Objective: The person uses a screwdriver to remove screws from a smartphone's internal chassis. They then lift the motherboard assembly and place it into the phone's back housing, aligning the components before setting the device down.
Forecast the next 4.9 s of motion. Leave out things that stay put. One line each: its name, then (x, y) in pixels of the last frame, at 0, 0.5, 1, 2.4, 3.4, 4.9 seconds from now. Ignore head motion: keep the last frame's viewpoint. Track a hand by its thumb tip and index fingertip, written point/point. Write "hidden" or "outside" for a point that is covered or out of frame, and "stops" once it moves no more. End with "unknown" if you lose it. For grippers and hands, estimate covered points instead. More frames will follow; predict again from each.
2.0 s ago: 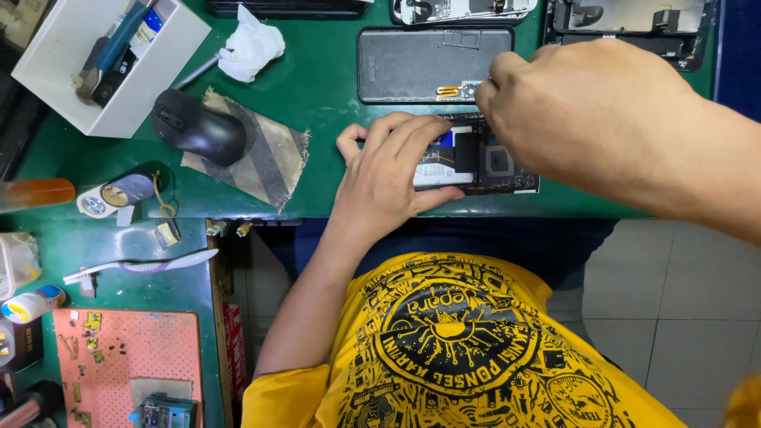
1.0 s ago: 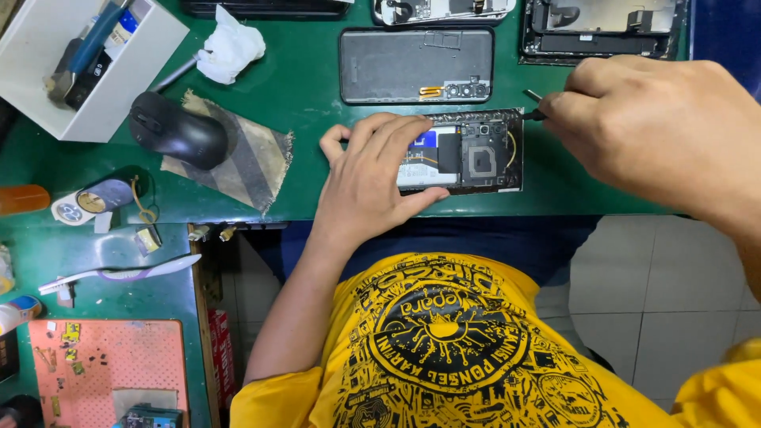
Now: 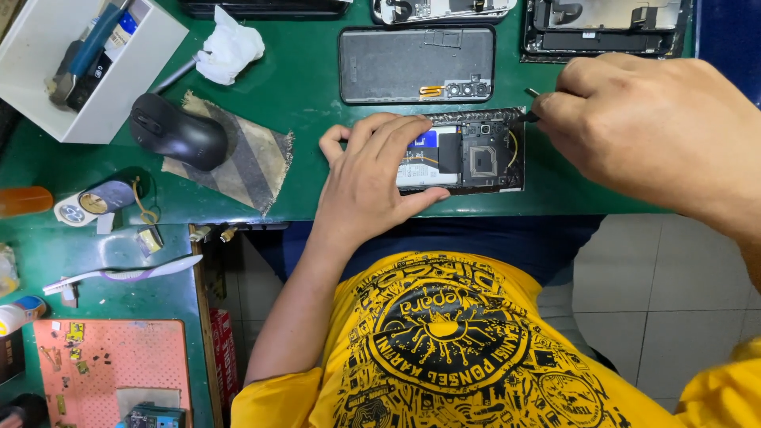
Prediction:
precision screwdriver with red cap: (531, 117) (531, 117) hidden (536, 176) (528, 179) hidden
right hand: (552, 116)/(581, 119) (552, 113)/(575, 117) (564, 115)/(560, 115) (551, 178)/(568, 172) (571, 190)/(565, 195) (520, 187)/(521, 197)

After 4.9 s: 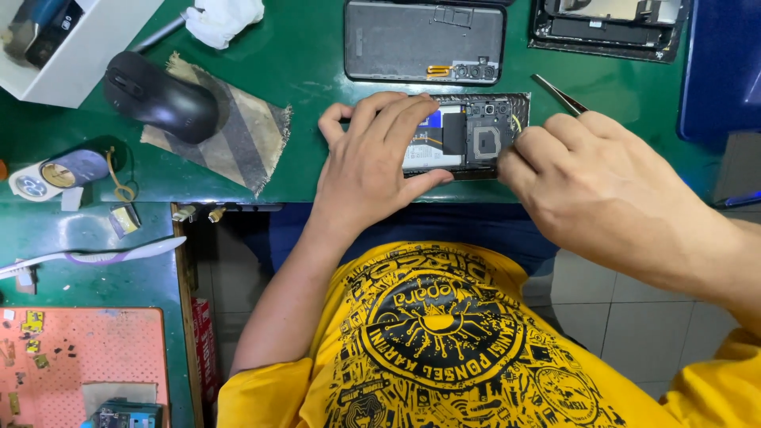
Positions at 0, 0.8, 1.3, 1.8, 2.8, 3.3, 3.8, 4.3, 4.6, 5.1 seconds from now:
precision screwdriver with red cap: hidden (486, 181) (512, 178) (597, 157) (560, 147) (557, 147) (558, 138) (540, 132) (514, 131) hidden
left hand: (453, 179)/(432, 109) (460, 171)/(451, 131) (469, 176)/(452, 112) (450, 14)/(442, 10) (482, 119)/(479, 122) (491, 129)/(492, 139) (497, 128)/(496, 132) (467, 168)/(430, 94) (460, 165)/(427, 100) (455, 165)/(422, 99)
right hand: (530, 168)/(530, 179) (498, 179)/(511, 167) (527, 176)/(533, 171) (609, 167)/(590, 158) (563, 154)/(584, 145) (567, 153)/(578, 150) (577, 147)/(582, 131) (562, 131)/(541, 129) (556, 124)/(518, 129) (525, 130)/(524, 141)

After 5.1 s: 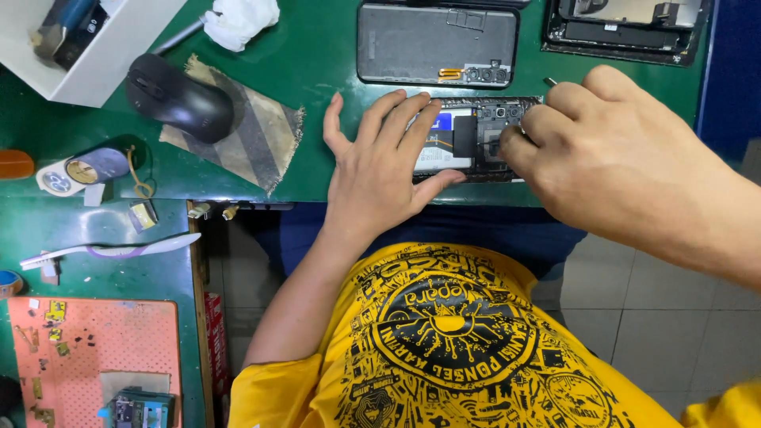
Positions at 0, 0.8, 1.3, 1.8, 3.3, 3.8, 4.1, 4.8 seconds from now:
precision screwdriver with red cap: hidden hidden hidden (502, 143) (622, 132) (581, 173) (576, 180) (612, 155)
left hand: (467, 174)/(435, 108) (467, 180)/(426, 90) (469, 178)/(429, 90) (472, 180)/(434, 89) (496, 72)/(497, 67) (497, 156)/(483, 128) (500, 164)/(487, 135) (488, 181)/(475, 119)
right hand: (539, 141)/(538, 153) (534, 143)/(530, 138) (528, 141)/(518, 134) (556, 154)/(545, 157) (614, 135)/(626, 122) (592, 187)/(606, 179) (586, 194)/(596, 182) (612, 164)/(625, 147)

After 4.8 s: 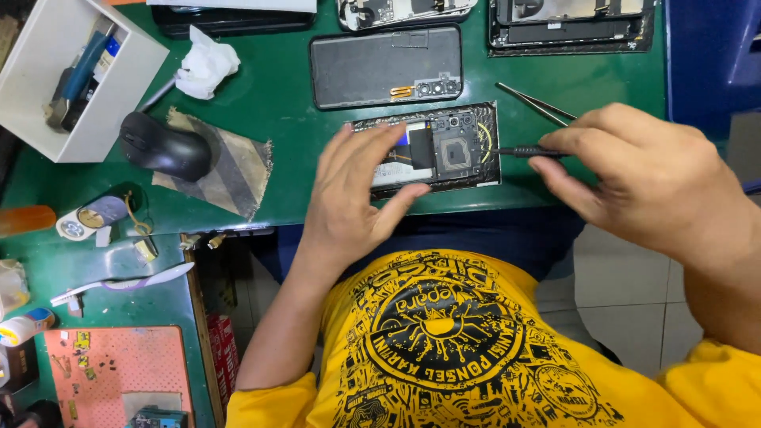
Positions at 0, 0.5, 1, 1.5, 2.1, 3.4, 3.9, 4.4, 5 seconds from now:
precision screwdriver with red cap: (537, 151) (499, 130) hidden hidden hidden hidden (566, 114) (571, 106) (598, 79)
left hand: (426, 188)/(398, 134) (408, 181)/(373, 126) (407, 179)/(375, 130) (406, 179)/(374, 129) (406, 178)/(374, 131) (416, 188)/(382, 129) (398, 80)/(391, 69) (416, 89)/(409, 81) (405, 90)/(399, 85)
right hand: (540, 160)/(546, 142) (539, 125)/(518, 126) (525, 118)/(523, 130) (523, 131)/(495, 122) (542, 136)/(522, 131) (548, 136)/(537, 148) (558, 116)/(571, 113) (564, 109)/(575, 96) (450, 95)/(452, 67)

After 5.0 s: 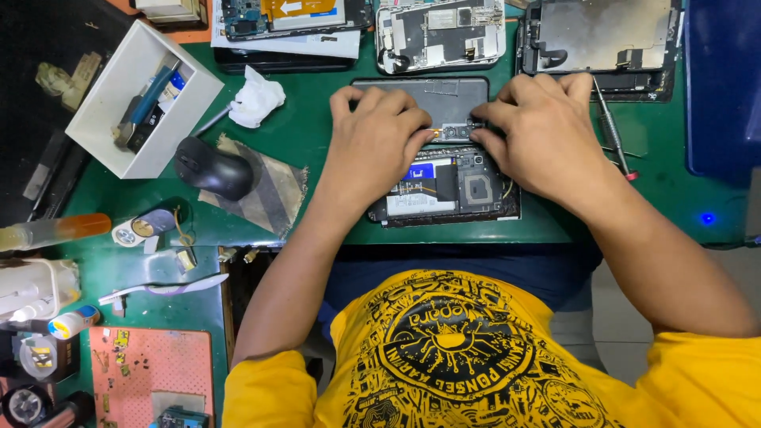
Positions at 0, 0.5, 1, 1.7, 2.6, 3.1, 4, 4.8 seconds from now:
black phone back housing: (426, 108) (434, 107) (444, 106) (444, 106) (429, 110) (419, 109) (431, 115) (433, 112)
small black camera lens cover: (461, 132) (458, 132) (455, 132) (555, 120) hidden hidden hidden hidden
SIM card tray: (441, 88) (441, 88) (448, 99) (525, 121) hidden hidden hidden hidden
left hand: (431, 130)/(426, 125) (432, 104)/(433, 92) (425, 104)/(431, 102) (517, 117)/(512, 118) (430, 133)/(427, 133) (441, 148)/(431, 145) (446, 155)/(457, 148) (465, 170)/(466, 152)
right hand: (472, 136)/(475, 111) (472, 131)/(481, 129) (469, 132)/(474, 122) (562, 126)/(570, 122) (479, 103)/(494, 81) (479, 103)/(486, 70) (499, 97)/(492, 80) (501, 98)/(494, 83)

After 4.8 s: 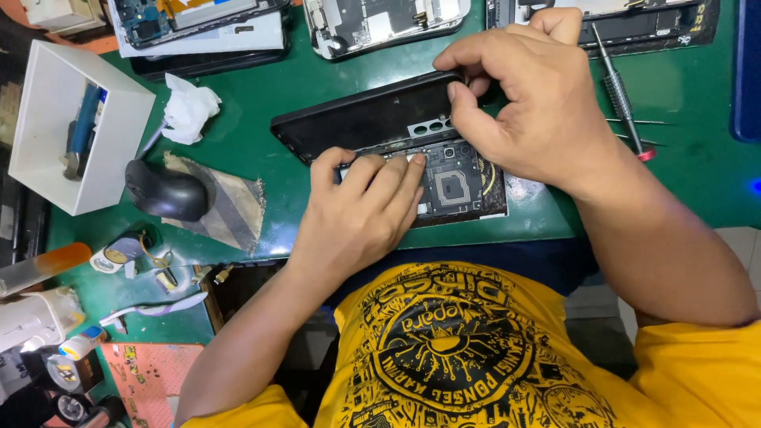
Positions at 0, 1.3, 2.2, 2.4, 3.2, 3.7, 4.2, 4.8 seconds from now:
black phone back housing: (369, 117) (375, 122) (375, 119) (375, 120) (368, 125) (357, 129) (346, 141) (339, 147)
small black camera lens cover: hidden hidden hidden hidden hidden (526, 110) (534, 95) (494, 195)
left hand: (420, 181)/(420, 159) (433, 192)/(440, 157) (431, 208)/(431, 159) (432, 207)/(430, 158) (434, 209)/(424, 164) (315, 136)/(277, 91) (312, 149)/(263, 101) (307, 151)/(261, 105)
right hand: (457, 84)/(443, 68) (461, 90)/(447, 78) (460, 90)/(446, 78) (461, 90)/(447, 78) (454, 96)/(443, 81) (528, 63)/(537, 17) (541, 105)/(555, 76) (488, 216)/(504, 216)

